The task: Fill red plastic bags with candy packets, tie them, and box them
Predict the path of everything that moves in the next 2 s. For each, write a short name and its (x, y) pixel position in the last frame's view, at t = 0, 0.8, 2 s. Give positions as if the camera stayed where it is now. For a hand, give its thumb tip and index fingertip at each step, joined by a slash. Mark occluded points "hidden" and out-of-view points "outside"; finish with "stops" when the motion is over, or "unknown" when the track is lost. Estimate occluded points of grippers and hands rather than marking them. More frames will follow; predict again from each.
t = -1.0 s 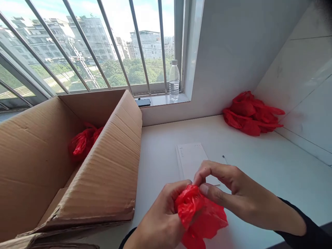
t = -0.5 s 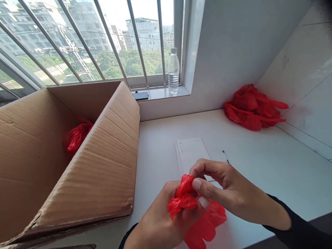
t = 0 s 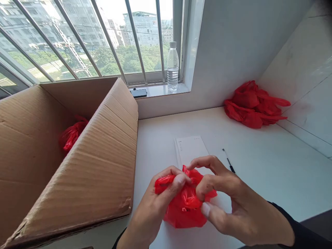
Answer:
left hand: (184, 175)/(188, 185) (178, 183)/(181, 184) (176, 221)/(171, 208)
right hand: (207, 208)/(201, 203) (192, 178)/(181, 172) (216, 169)/(211, 165)

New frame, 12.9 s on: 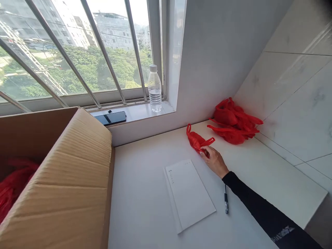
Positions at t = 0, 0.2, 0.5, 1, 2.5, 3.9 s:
red plastic bag: (198, 141) (199, 156) (191, 181) (182, 220) (181, 232) (190, 231)
right hand: (199, 151)/(201, 150) (205, 159)/(203, 158) (209, 193)/(205, 192) (204, 224)/(197, 219) (204, 210)/(205, 214) outside

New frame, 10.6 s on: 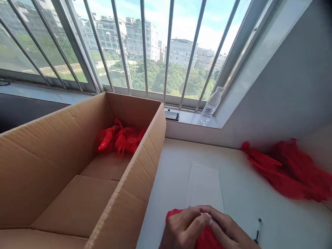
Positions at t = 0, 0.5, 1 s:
red plastic bag: (200, 232) (205, 227) (198, 224)
left hand: outside/(212, 217) (179, 237)/(188, 214) (200, 245)/(206, 218)
right hand: (209, 219)/(194, 218) (226, 216)/(225, 224) (218, 234)/(213, 216)

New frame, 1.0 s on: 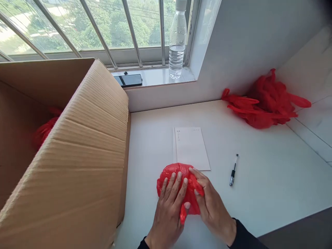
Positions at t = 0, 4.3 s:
red plastic bag: (179, 188) (215, 161)
left hand: (184, 201)/(186, 180) (204, 178)/(195, 154)
right hand: (197, 189)/(192, 177) (237, 155)/(230, 153)

